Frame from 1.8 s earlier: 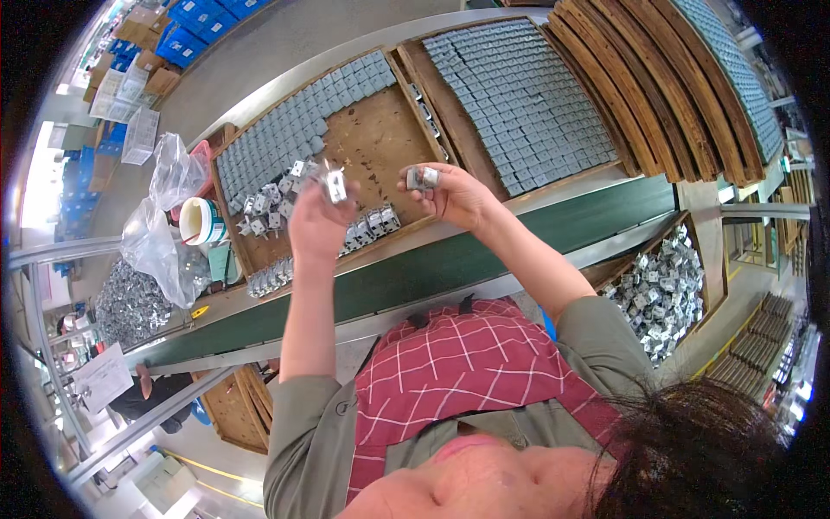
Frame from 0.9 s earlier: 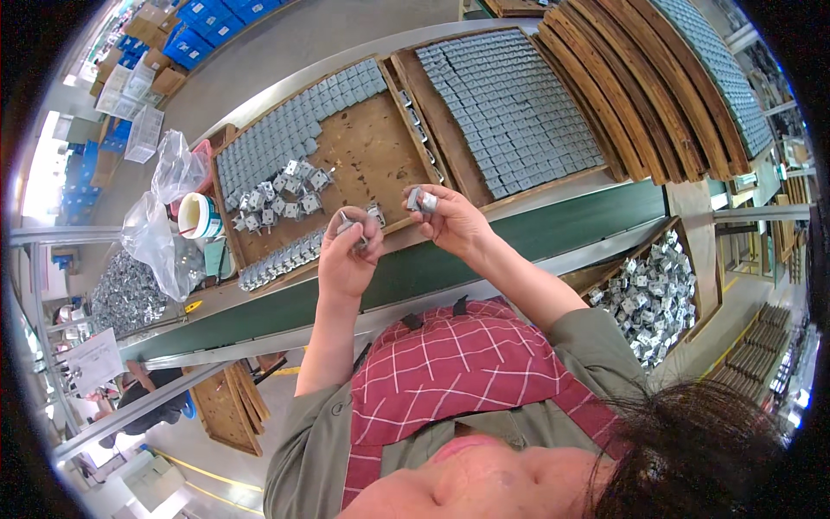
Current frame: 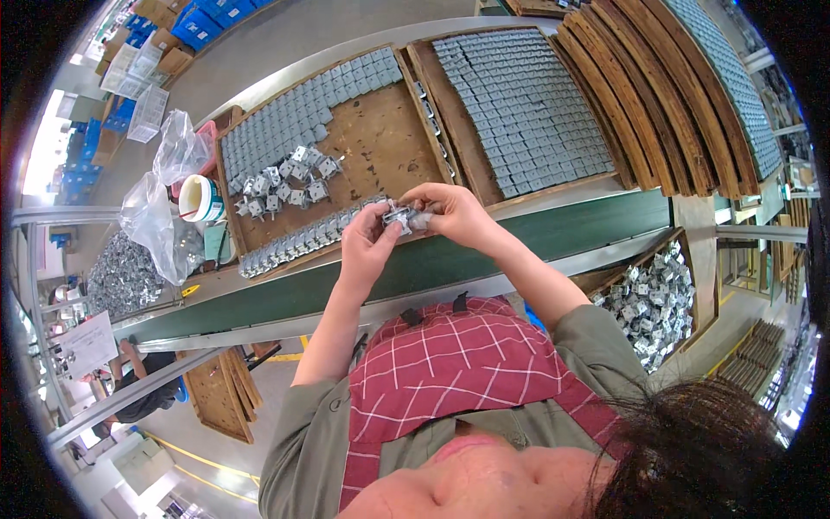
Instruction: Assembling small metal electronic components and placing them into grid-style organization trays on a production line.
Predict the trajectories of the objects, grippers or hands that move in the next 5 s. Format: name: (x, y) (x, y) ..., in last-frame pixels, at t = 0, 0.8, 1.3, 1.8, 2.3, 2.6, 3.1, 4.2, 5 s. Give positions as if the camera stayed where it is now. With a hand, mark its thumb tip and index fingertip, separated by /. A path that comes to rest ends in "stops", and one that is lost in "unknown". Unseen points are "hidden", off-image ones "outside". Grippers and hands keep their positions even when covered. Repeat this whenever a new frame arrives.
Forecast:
silver metal switch body with shaft: (399, 219) (338, 222) (380, 183) (398, 204) (398, 204) hidden hidden hidden hidden
silver metal switch body with shaft: hidden hidden hidden hidden (283, 164) (300, 190) (392, 221) (386, 217) (321, 198)
small grey metal cover: hidden (320, 117) (327, 124) (430, 162) (431, 186) (407, 207) (409, 217) hidden hidden
left hand: (397, 226)/(394, 208) (355, 226)/(333, 196) (386, 188)/(378, 166) (386, 203)/(385, 183) (298, 164)/(283, 158) (294, 196)/(294, 178) (387, 221)/(386, 209) (409, 233)/(379, 187) (342, 204)/(324, 183)
right hand: (414, 221)/(404, 202) (336, 213)/(354, 223) (335, 138)/(329, 120) (433, 169)/(434, 155) (430, 192)/(430, 177) (408, 217)/(397, 204) (408, 220)/(398, 211) (400, 211)/(388, 206) (327, 143)/(347, 135)

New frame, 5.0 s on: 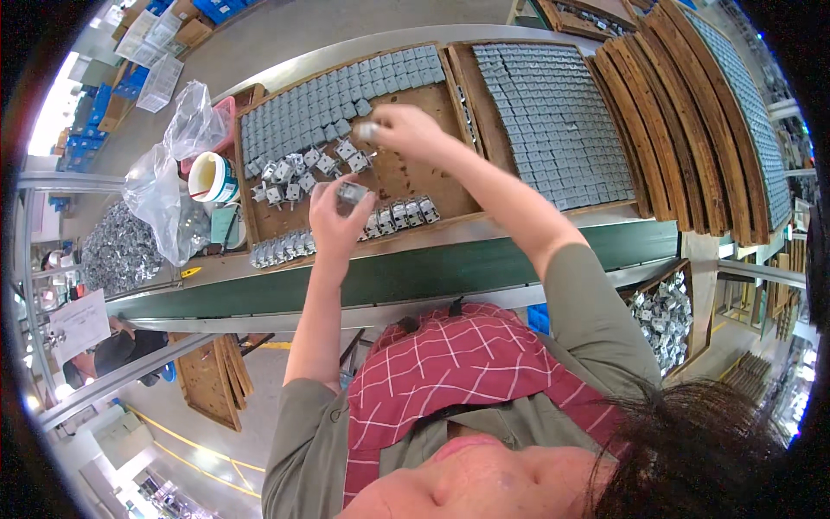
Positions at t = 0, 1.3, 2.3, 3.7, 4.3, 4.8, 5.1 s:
silver metal switch body with shaft: (350, 195) (440, 209) (440, 209) (440, 209) hidden hidden hidden
silver metal switch body with shaft: hidden (369, 159) (423, 222) (345, 198) (448, 200) stops
small grey metal cover: (362, 130) (441, 151) (439, 213) hidden hidden hidden hidden
silver metal switch body with shaft: hidden hidden hidden hidden (340, 191) (345, 187) (353, 168)
small grey metal cover: hidden hidden hidden (333, 130) (435, 131) (473, 188) (450, 208)
left hand: (370, 202)/(353, 178) (365, 163)/(364, 148) (424, 217)/(427, 204) (364, 200)/(357, 189) (449, 215)/(450, 188) (354, 195)/(334, 184) (355, 183)/(346, 163)
right hand: (360, 136)/(378, 129) (440, 159)/(438, 143) (444, 220)/(434, 200) (344, 135)/(338, 133) (432, 140)/(433, 122) (470, 196)/(465, 181) (452, 222)/(441, 204)

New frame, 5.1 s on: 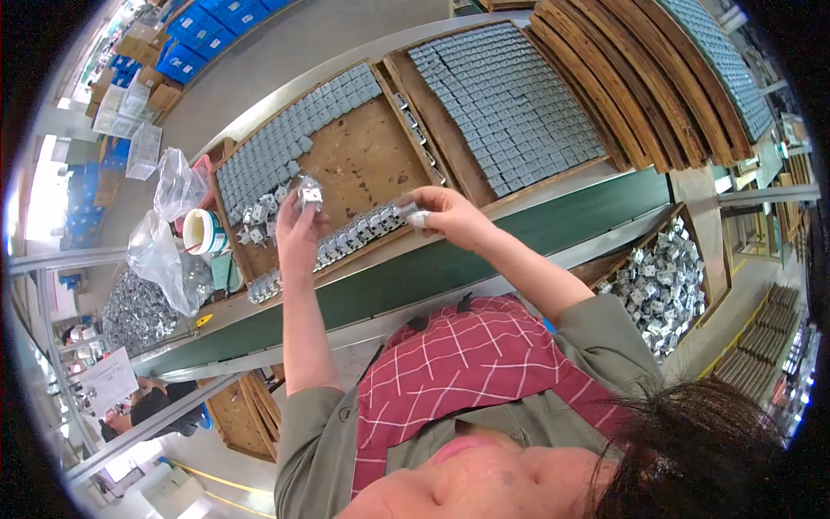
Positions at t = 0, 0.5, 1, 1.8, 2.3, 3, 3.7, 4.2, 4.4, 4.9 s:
silver metal switch body with shaft: (310, 196) (399, 225) (416, 227) (347, 237) (356, 199) (425, 199) stops
small grey metal cover: (407, 210) (417, 221) (426, 220) hidden hidden hidden hidden hidden hidden hidden
silver metal switch body with shaft: hidden hidden hidden hidden hidden hidden (325, 222) (406, 249) (409, 253) (362, 268)
small grey metal cover: hidden hidden hidden hidden (308, 141) (461, 172) (409, 227) (424, 248) (424, 248) hidden
left hand: (319, 209)/(310, 193) (398, 223)/(393, 210) (411, 233)/(404, 216) (372, 241)/(345, 208) (368, 202)/(362, 189) (403, 201)/(397, 174) (327, 227)/(327, 208) (405, 259)/(403, 238) (406, 266)/(398, 243) (373, 285)/(338, 240)
right hand: (412, 222)/(399, 208) (423, 224)/(411, 211) (425, 230)/(415, 212) (351, 233)/(366, 247) (320, 154)/(310, 143) (456, 182)/(452, 167) (418, 231)/(402, 219) (425, 253)/(413, 236) (427, 259)/(412, 240) (361, 268)/(353, 271)

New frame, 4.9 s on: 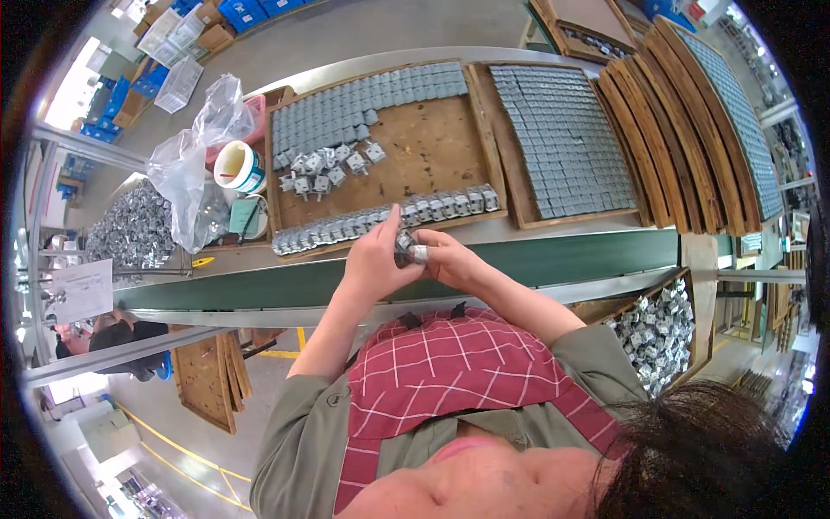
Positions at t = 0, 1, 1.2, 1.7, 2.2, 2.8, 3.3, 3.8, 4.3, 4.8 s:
silver metal switch body with shaft: (405, 247) (287, 220) stops
silver metal switch body with shaft: hidden hidden (295, 181) (273, 171) (330, 242) (309, 265) (316, 247) (271, 255) (243, 258) (229, 252)
small grey metal cover: hidden (390, 118) (417, 144) (383, 186) (370, 223) (357, 268) (329, 244) hidden hidden hidden
left hand: (419, 263)/(397, 210) (278, 225)/(287, 202) (276, 213)/(287, 193) (285, 181)/(275, 169) (315, 242)/(326, 222) (318, 265)/(318, 245) (312, 256)/(312, 241) (284, 274)/(261, 227) (255, 264)/(252, 245) (215, 245)/(236, 239)
right hand: (414, 242)/(401, 245) (390, 125)/(396, 111) (413, 146)/(418, 135) (384, 193)/(383, 177) (371, 227)/(360, 215) (361, 269)/(349, 253) (328, 251)/(322, 229) (273, 257)/(272, 253) (239, 255)/(251, 267) (223, 184)/(225, 180)

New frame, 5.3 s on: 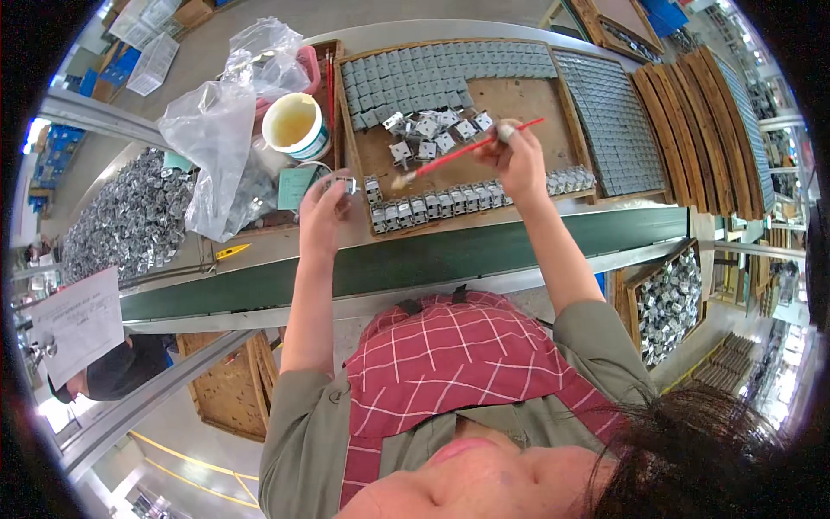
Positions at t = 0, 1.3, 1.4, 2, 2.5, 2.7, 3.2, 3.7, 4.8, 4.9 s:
silver metal switch body with shaft: (345, 187) (380, 180) (380, 180) hidden hidden hidden hidden (397, 184) stops
red-handled brush: (467, 149) (576, 154) (592, 152) (610, 154) (628, 149) (623, 154) (629, 142) (335, 92) hidden hidden
silver metal switch body with shaft: hidden (401, 151) (401, 151) (401, 153) (392, 154) (394, 180) (407, 202) (396, 219) (412, 202) (411, 197)
left hand: (337, 184)/(345, 175) (384, 189)/(384, 169) (381, 188)/(382, 170) (405, 163)/(396, 140) (384, 151)/(385, 141) (378, 171)/(400, 167) (393, 197)/(399, 187) (380, 215)/(389, 205) (403, 195)/(414, 185) (404, 191)/(413, 179)
right hand: (505, 127)/(496, 126) (582, 138)/(578, 143) (601, 136)/(596, 142) (611, 142)/(608, 145) (635, 139)/(631, 139) (624, 142)/(624, 145) (638, 136)/(635, 134) (335, 90)/(333, 93) (494, 89)/(500, 82) (510, 98)/(512, 93)

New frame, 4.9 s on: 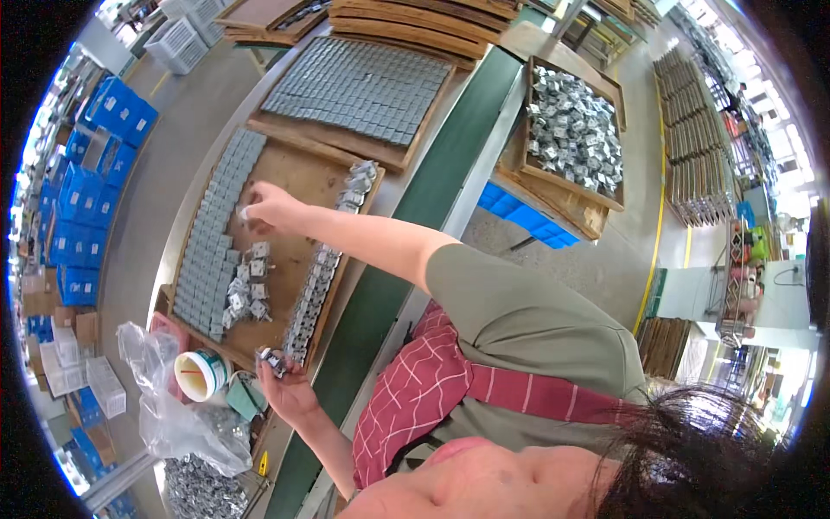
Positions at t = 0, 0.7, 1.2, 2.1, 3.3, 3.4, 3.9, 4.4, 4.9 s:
silver metal switch body with shaft: (274, 361) (330, 272) (345, 271) (255, 334) (269, 347) stops
small grey metal cover: (244, 211) (345, 262) (350, 258) hidden hidden hidden hidden hidden hidden
silver metal switch body with shaft: hidden hidden hidden hidden (219, 324) (244, 325) (308, 304) (319, 296) (311, 335)
small grey metal cover: hidden hidden hidden (238, 250) (306, 265) (309, 277) (317, 290) hidden hidden
left hand: (265, 365)/(264, 348) (332, 274)/(316, 266) (356, 275)/(335, 269) (268, 328)/(246, 320) (225, 326)/(218, 316) (247, 331)/(235, 313) (308, 306)/(299, 298) (331, 294)/(302, 285) (334, 331)/(294, 321)
right hand: (250, 215)/(250, 205) (350, 258)/(336, 261) (361, 261)/(338, 258) (237, 259)/(247, 238) (309, 267)/(299, 264) (310, 279)/(299, 276) (319, 290)/(307, 291) (328, 283)/(315, 284) (306, 332)/(322, 338)

